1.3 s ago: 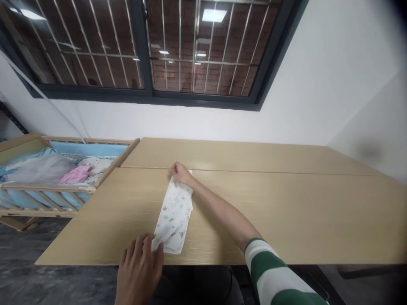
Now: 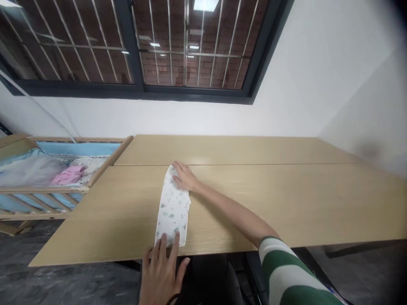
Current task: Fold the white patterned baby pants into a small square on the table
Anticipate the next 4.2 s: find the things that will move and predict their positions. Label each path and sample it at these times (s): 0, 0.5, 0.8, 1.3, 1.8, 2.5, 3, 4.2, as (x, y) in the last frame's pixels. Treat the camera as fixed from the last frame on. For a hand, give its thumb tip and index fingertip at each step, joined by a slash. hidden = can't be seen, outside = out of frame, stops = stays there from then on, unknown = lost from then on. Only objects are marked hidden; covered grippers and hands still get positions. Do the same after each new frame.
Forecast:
white patterned baby pants: (174, 208) (174, 209) (180, 221) (179, 198) (181, 195) (179, 199) (178, 196) (184, 198)
left hand: (181, 255)/(178, 233) (165, 259)/(173, 246) (165, 269)/(176, 264) (171, 179)/(172, 177) (184, 201)/(179, 192) (191, 227)/(183, 210) (171, 217)/(174, 212) (172, 197)/(167, 195)
right hand: (174, 175)/(172, 165) (183, 262)/(174, 246) (190, 261)/(181, 261) (184, 181)/(185, 176) (180, 181)/(180, 170) (172, 190)/(166, 181) (182, 200)/(179, 194) (195, 193)/(196, 185)

